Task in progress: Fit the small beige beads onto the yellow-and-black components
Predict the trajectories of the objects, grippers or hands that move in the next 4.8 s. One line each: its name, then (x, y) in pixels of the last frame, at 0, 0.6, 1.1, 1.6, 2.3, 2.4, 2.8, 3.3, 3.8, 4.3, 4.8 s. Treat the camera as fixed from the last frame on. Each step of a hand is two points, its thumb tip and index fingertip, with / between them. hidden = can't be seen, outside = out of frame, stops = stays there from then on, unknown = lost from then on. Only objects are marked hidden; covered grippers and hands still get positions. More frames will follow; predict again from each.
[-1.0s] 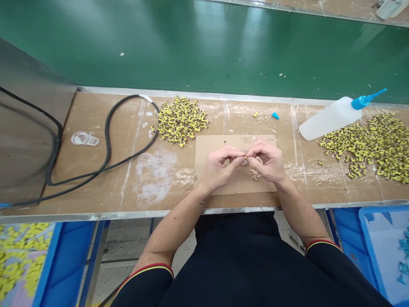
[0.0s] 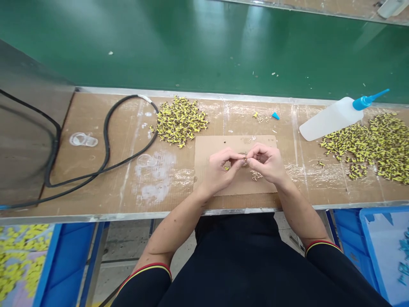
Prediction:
small yellow-and-black component: (246, 158) (244, 162) (244, 166) hidden hidden hidden hidden hidden hidden hidden hidden
small yellow-and-black component: (226, 168) (226, 168) (226, 168) (226, 168) (228, 170) (228, 169) (227, 166) (222, 150) (222, 151) (220, 156) (236, 161)
left hand: (246, 161)/(246, 161) (243, 165)/(244, 160) (243, 166)/(243, 166) (198, 132)/(196, 131) (227, 173)/(228, 169) (226, 172)/(227, 170) (224, 166)/(220, 167) (217, 151)/(214, 151) (218, 151)/(216, 151) (216, 146)/(219, 157) (241, 162)/(244, 163)
right hand: (246, 160)/(247, 161) (245, 168)/(250, 170) (244, 168)/(247, 173) (252, 164)/(253, 162) (263, 154)/(258, 154) (262, 150)/(255, 149) (260, 149)/(258, 152) (262, 149)/(260, 152) (258, 153)/(257, 156) (265, 147)/(264, 149) (262, 148)/(257, 151)

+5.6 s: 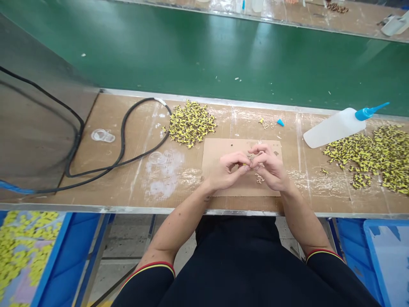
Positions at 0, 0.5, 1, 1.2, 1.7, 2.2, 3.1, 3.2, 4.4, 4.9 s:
small yellow-and-black component: (249, 165) (242, 162) (232, 144) (232, 146) (232, 148) (233, 147) (251, 160) stops
small beige bead: (251, 165) (249, 162) (255, 160) (254, 160) (253, 160) (256, 158) hidden hidden hidden hidden
left hand: (251, 167)/(252, 169) (250, 165)/(249, 168) (233, 147)/(231, 135) (235, 148)/(233, 143) (236, 149)/(227, 148) (238, 150)/(234, 145) (250, 163)/(251, 159) (251, 164)/(250, 157) (249, 164)/(246, 152) (247, 163)/(244, 152)
right hand: (253, 166)/(249, 170) (250, 163)/(248, 165) (257, 159)/(256, 162) (256, 160)/(254, 164) (256, 160)/(254, 164) (258, 158)/(257, 161) (255, 161)/(254, 164) (255, 161)/(254, 163) (251, 161)/(251, 164) (250, 160)/(249, 163)

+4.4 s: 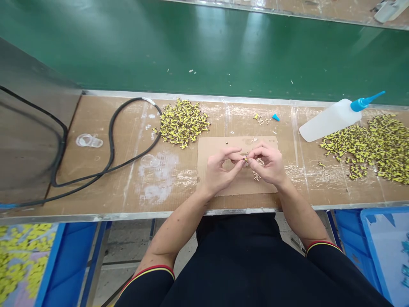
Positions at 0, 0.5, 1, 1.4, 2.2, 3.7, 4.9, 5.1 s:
left hand: (246, 163)/(242, 150) (243, 161)/(240, 150) (243, 163)/(241, 160) (240, 163)/(237, 154) (241, 160)/(244, 159) (156, 134)/(157, 132) (200, 120)/(176, 108) (201, 119)/(178, 107)
right hand: (247, 159)/(247, 163) (247, 158)/(245, 161) (245, 159)/(244, 162) (247, 167)/(250, 162) (245, 163)/(245, 163) (259, 156)/(257, 160) (251, 160)/(250, 163) (251, 160)/(249, 162)

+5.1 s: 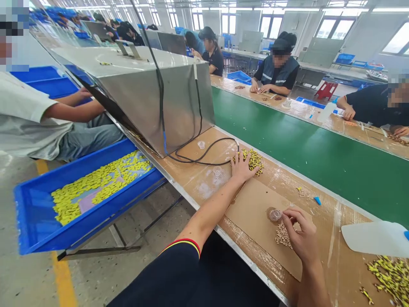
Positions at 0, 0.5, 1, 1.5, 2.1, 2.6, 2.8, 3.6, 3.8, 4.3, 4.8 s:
pile of yellow-and-black components: (251, 160) (251, 160) (251, 160) (252, 160) (258, 153) (269, 138) (273, 133) (282, 132) stops
left hand: (258, 167)/(250, 154) (262, 166)/(254, 153) (258, 167)/(250, 154) (263, 177)/(258, 156) (267, 165)/(262, 149) (269, 153)/(264, 141) (268, 147)/(263, 136) (267, 145)/(264, 135) (261, 150)/(254, 141) (258, 152)/(255, 151) (267, 157)/(265, 156)

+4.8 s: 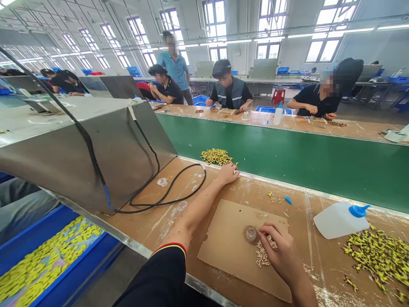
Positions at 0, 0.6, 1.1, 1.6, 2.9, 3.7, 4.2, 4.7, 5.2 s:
handful of yellow-and-black components: hidden hidden hidden hidden hidden hidden hidden (393, 266) outside
left hand: (238, 171)/(236, 170) (211, 162)/(208, 161) (207, 160)/(203, 157) (218, 143)/(223, 141) outside (255, 304)/outside (257, 305)/outside (260, 305)/outside (261, 305)/outside
right hand: (262, 233)/(259, 235) (262, 233)/(258, 234) (263, 232)/(259, 235) (263, 234)/(261, 235) (370, 262)/(404, 260) (362, 252)/(386, 243) (367, 251)/(378, 247) (389, 258)/(391, 255) outside

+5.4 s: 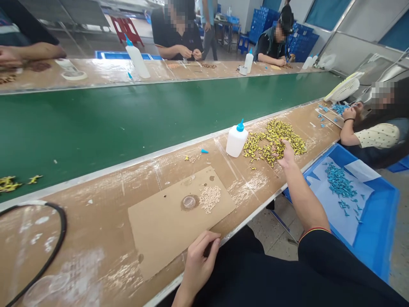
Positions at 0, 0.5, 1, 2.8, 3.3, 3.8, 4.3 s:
handful of yellow-and-black components: (279, 152) (229, 216) (146, 233) (154, 231) stops
left hand: (218, 240)/(221, 241) (181, 260)/(189, 257) (111, 266)/(123, 239) (96, 294)/(102, 266) (262, 261)/(260, 261) (256, 265)/(251, 262) (257, 265)/(251, 263)
right hand: (281, 137)/(278, 141) (225, 208)/(224, 208) (135, 236)/(136, 237) (266, 168)/(278, 158) (258, 148)/(264, 143) unknown

